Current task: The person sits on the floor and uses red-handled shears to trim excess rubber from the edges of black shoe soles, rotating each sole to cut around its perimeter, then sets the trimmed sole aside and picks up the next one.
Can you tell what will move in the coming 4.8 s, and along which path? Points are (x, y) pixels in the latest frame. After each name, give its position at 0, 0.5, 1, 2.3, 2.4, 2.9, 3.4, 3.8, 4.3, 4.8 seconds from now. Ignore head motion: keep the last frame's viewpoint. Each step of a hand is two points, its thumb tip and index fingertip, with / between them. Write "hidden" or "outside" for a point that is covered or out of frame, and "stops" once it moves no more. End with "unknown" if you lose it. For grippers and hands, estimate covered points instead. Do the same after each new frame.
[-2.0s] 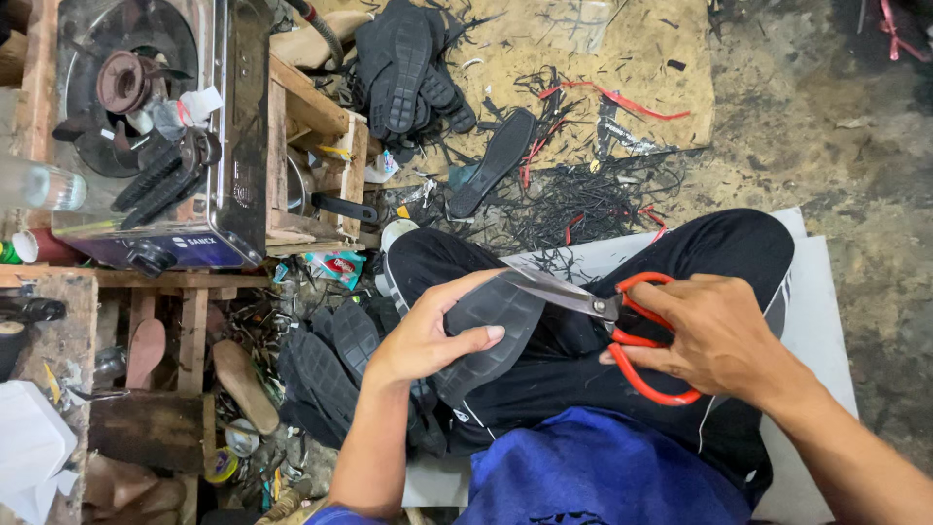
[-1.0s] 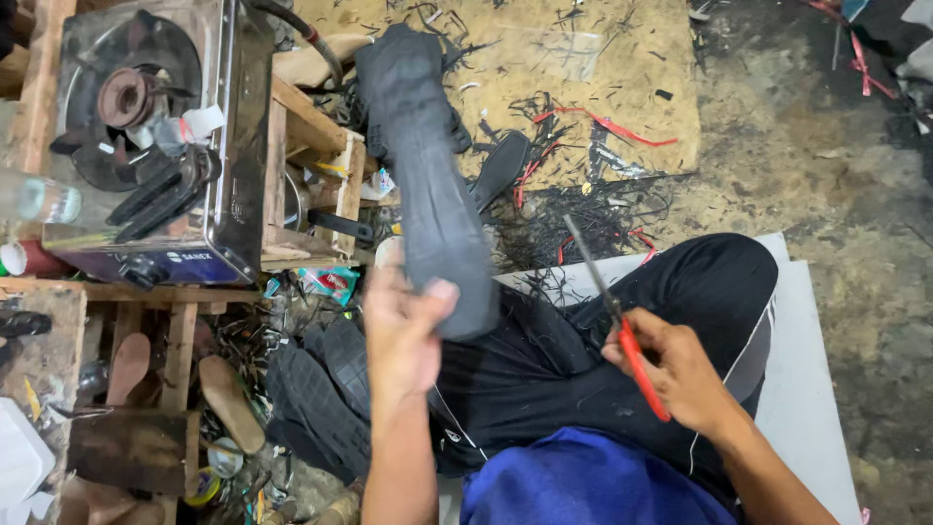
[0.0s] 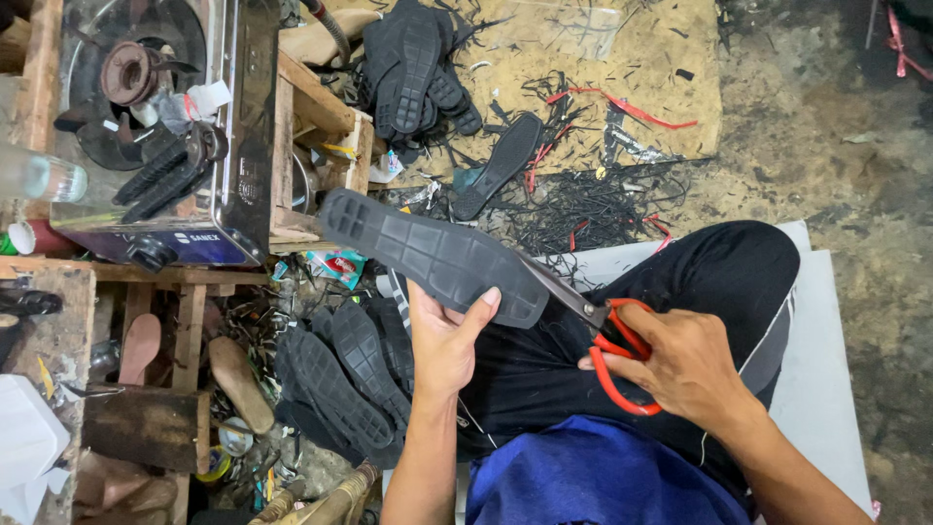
red-handled shears: (595, 315) (584, 307) (577, 310) (617, 299) (614, 308) (590, 317) (584, 298) (608, 302) (610, 308) (619, 318)
black rubber shoe sole: (434, 258) (461, 268) (464, 269) (506, 292) (489, 280) (504, 288) (530, 312) (491, 329) (480, 342) (476, 357)
left hand: (494, 296)/(451, 249) (511, 310)/(468, 253) (503, 301)/(480, 265) (469, 260)/(455, 233) (469, 264)/(447, 232) (481, 271)/(455, 245) (520, 295)/(502, 261) (501, 302)/(493, 255) (496, 320)/(502, 269) (496, 345)/(516, 299)
right hand: (588, 366)/(621, 321) (577, 359)/(614, 312) (568, 365)/(601, 308) (593, 336)/(605, 325) (605, 341)/(632, 333) (585, 362)/(612, 317) (571, 350)/(606, 299) (605, 353)/(643, 307) (619, 351)/(646, 302) (637, 359)/(645, 302)

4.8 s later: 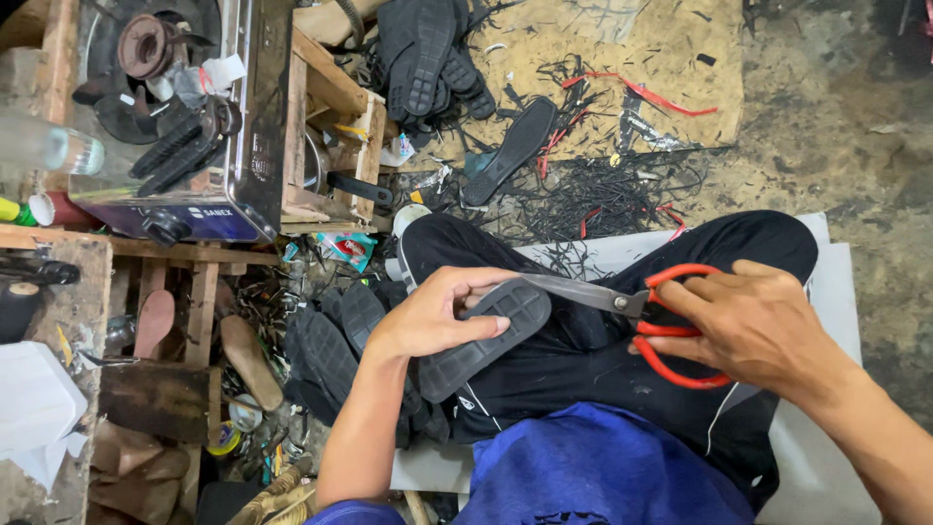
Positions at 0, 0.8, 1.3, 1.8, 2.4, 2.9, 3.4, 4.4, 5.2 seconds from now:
red-handled shears: (628, 305) (615, 290) (586, 284) (593, 300) (589, 293) (609, 306) (599, 299) (596, 306) (603, 299)
black rubber shoe sole: (483, 340) (444, 214) (449, 254) (445, 220) (473, 233) (460, 231) (479, 249) (492, 262) (494, 270)
left hand: (504, 329)/(525, 284) (495, 258)/(452, 211) (516, 263)/(447, 231) (510, 268)/(467, 223) (534, 283)/(496, 233) (487, 267)/(444, 224) (492, 273)/(454, 229) (492, 274)/(465, 241) (494, 272)/(479, 255)
right hand: (645, 347)/(655, 290) (607, 336)/(638, 307) (563, 328)/(612, 284) (587, 342)/(627, 308) (578, 340)/(615, 301) (601, 355)/(632, 303) (603, 343)/(635, 306) (594, 352)/(624, 312) (606, 347)/(634, 296)

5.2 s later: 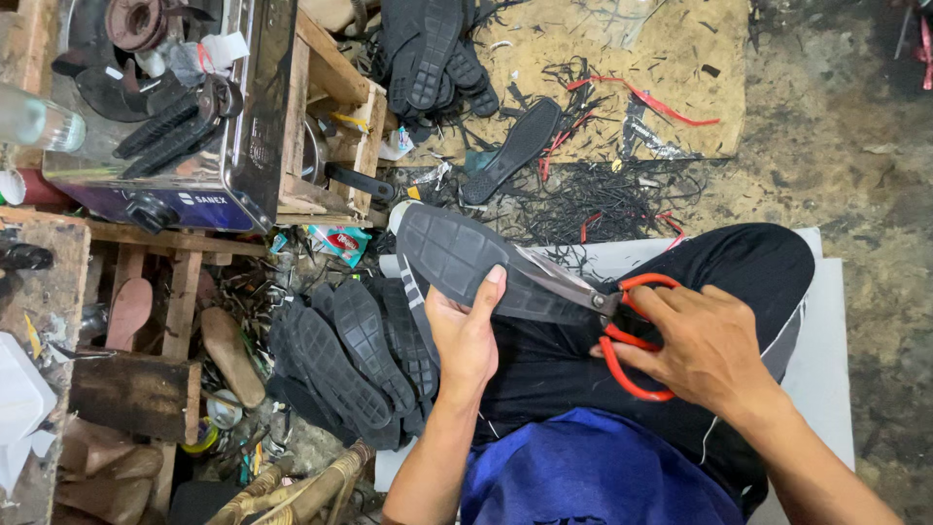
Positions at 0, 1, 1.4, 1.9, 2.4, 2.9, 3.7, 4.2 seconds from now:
red-handled shears: (605, 305) (618, 303) (607, 304) (655, 263) (670, 275) (676, 296) (644, 302) (602, 295)
black rubber shoe sole: (496, 271) (495, 273) (499, 282) (514, 274) (463, 253) (474, 248) (462, 222) (433, 252)
left hand: (496, 273)/(481, 255) (493, 275)/(480, 261) (504, 283)/(491, 267) (477, 267)/(476, 251) (466, 250)/(483, 202) (478, 246)/(486, 196) (473, 250)/(422, 220) (472, 269)/(415, 241)
right hand: (606, 353)/(637, 304) (617, 352)/(651, 311) (610, 351)/(637, 304) (616, 314)/(633, 280) (630, 315)/(636, 296) (638, 332)/(644, 313) (612, 337)/(626, 324) (575, 342)/(612, 300)

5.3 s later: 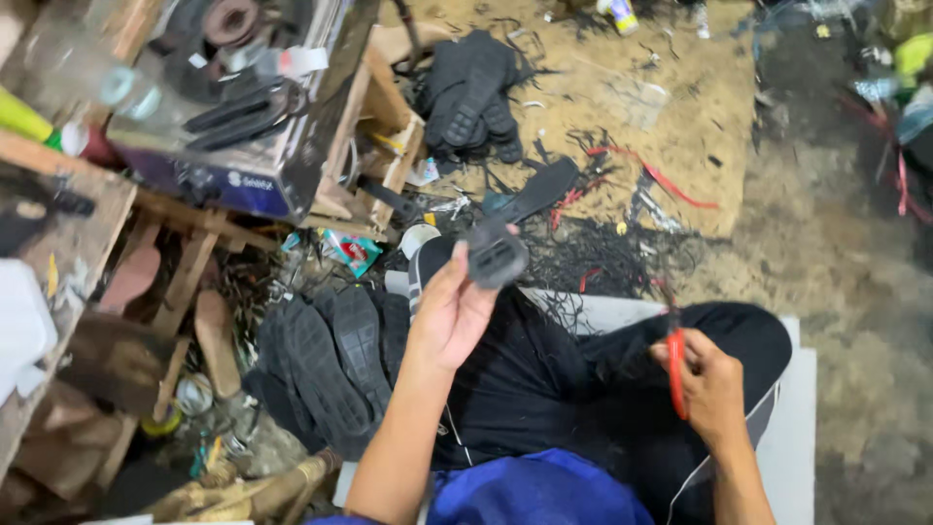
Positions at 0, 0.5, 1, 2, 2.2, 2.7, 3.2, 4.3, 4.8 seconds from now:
red-handled shears: (675, 332) (709, 326) (708, 326) (651, 316) (649, 310) (640, 307) (657, 305) (642, 304) (636, 278)
black rubber shoe sole: (493, 248) (500, 146) (469, 90) (469, 90) (470, 84) (444, 245) (345, 348) stops
left hand: (461, 248)/(489, 229) (465, 146)/(490, 138) (465, 264)/(441, 239) (490, 125)/(464, 84) (476, 90)/(462, 68) (374, 243)/(371, 227) (263, 457)/(260, 440) (532, 163)/(536, 143) (578, 189)/(579, 164)
right hand: (658, 348)/(665, 344) (695, 326)/(680, 335) (691, 332)/(684, 343) (628, 322)/(658, 305) (626, 315)/(662, 298) (627, 322)/(653, 315) (645, 331)/(671, 316) (627, 318)/(656, 304) (613, 281)/(652, 274)

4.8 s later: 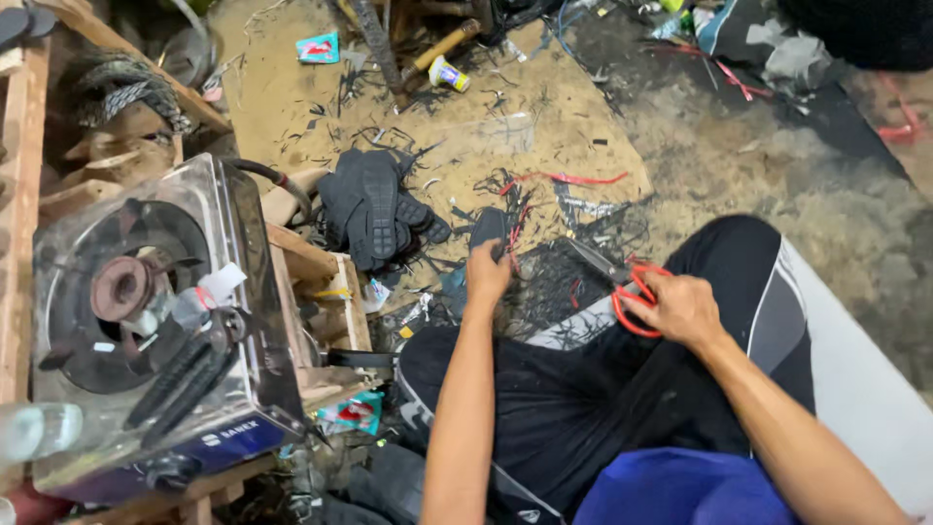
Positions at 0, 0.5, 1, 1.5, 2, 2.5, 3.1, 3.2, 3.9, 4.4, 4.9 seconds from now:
red-handled shears: (618, 276) (604, 275) (611, 284) (668, 280) (655, 316) (637, 313) (633, 318) (631, 316) (633, 317) (634, 331) (629, 322)
black rubber shoe sole: (487, 242) (487, 251) (474, 258) (506, 292) (521, 293) (534, 313) (521, 323) (526, 321) (541, 330) stops
left hand: (519, 234)/(505, 214) (511, 245)/(483, 225) (498, 267)/(468, 229) (531, 290)/(499, 250) (530, 296)/(517, 283) (526, 304)/(490, 279) (509, 305)/(474, 278) (514, 306)/(478, 280) (532, 311)/(503, 281) (531, 313)/(494, 279) (537, 312)/(503, 277)
right hand: (603, 291)/(627, 264) (592, 289)/(613, 267) (604, 302)/(620, 278) (656, 276)/(646, 286) (652, 345)/(675, 341) (634, 363)/(652, 299) (640, 373)/(656, 316) (636, 372)/(651, 310) (635, 374)/(656, 320) (643, 385)/(641, 322) (634, 377)/(642, 319)

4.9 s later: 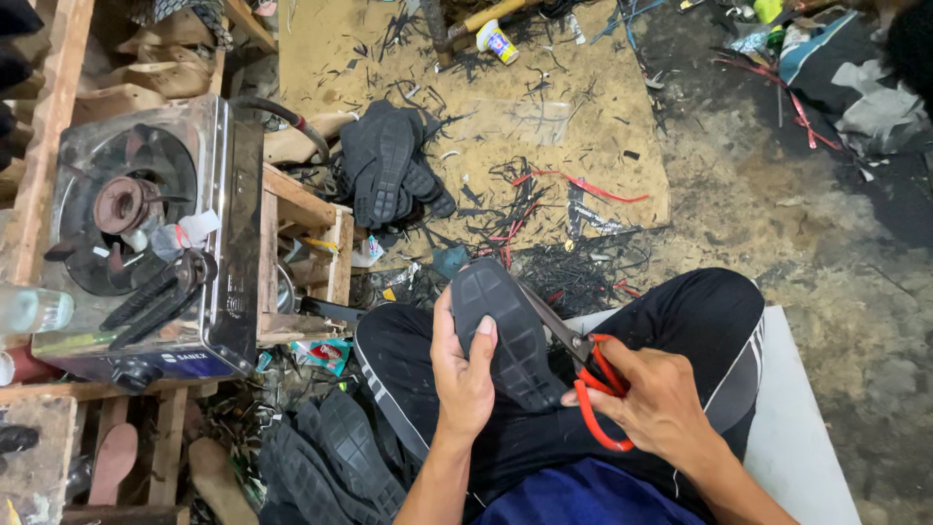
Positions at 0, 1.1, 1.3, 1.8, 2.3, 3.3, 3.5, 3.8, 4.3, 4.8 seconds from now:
red-handled shears: (582, 349) (604, 349) (600, 343) (597, 326) (606, 344) (601, 333) (596, 335) (600, 333) (610, 359) (605, 343)
black rubber shoe sole: (504, 335) (488, 346) (492, 342) (498, 350) (480, 360) (474, 324) (496, 358) (493, 355) (473, 360) (418, 273)
left hand: (488, 318)/(469, 276) (485, 320)/(492, 284) (488, 322)/(497, 285) (499, 329)/(508, 286) (482, 342)/(501, 302) (456, 306)/(448, 273) (479, 331)/(480, 297) (481, 337)/(484, 300) (470, 343)/(482, 311) (475, 324)/(455, 281)
right hand: (567, 401)/(596, 350) (597, 401)/(611, 342) (595, 403)/(617, 336) (603, 381)/(621, 322) (615, 398)/(629, 336) (597, 386)/(620, 335) (596, 391)/(618, 338) (597, 394)/(625, 339) (623, 417)/(635, 371) (596, 381)/(603, 366)

